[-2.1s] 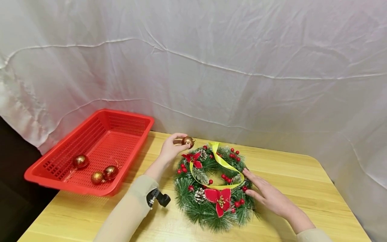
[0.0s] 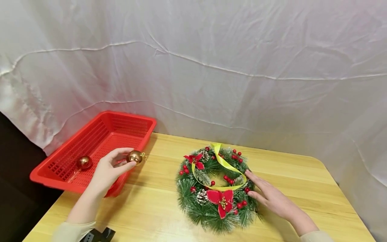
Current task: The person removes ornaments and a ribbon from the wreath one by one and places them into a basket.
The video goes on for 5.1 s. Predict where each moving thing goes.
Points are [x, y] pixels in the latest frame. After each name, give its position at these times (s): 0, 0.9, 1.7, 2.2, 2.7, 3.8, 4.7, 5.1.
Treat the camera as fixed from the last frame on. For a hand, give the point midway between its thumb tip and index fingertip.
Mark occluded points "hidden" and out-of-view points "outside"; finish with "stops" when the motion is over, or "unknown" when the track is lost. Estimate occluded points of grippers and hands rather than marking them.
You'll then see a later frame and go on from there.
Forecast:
shiny gold ball ornament: [135, 158] [102, 155] [93, 164] [120, 165] stops
left hand: [136, 156] [105, 152] [92, 153] [104, 151] [148, 154] [217, 173] [230, 187] [228, 187]

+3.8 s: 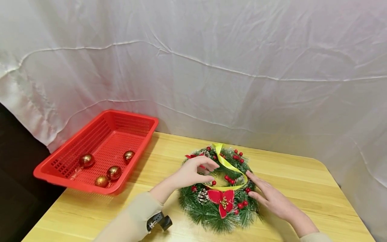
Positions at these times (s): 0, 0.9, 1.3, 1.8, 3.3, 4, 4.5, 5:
yellow ribbon: [236, 170] [236, 170] [237, 171] [239, 176] [195, 137] [165, 133] [132, 142] [119, 140]
left hand: [218, 173] [230, 187] [229, 187] [230, 179] [182, 137] [145, 127] [109, 122] [78, 127]

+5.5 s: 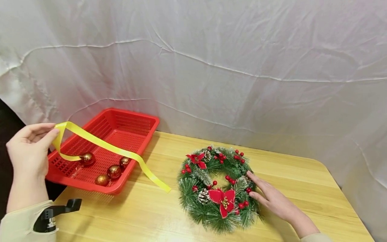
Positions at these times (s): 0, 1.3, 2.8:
yellow ribbon: [100, 143] [123, 161] [117, 144]
left hand: [57, 125] [114, 140] [112, 140]

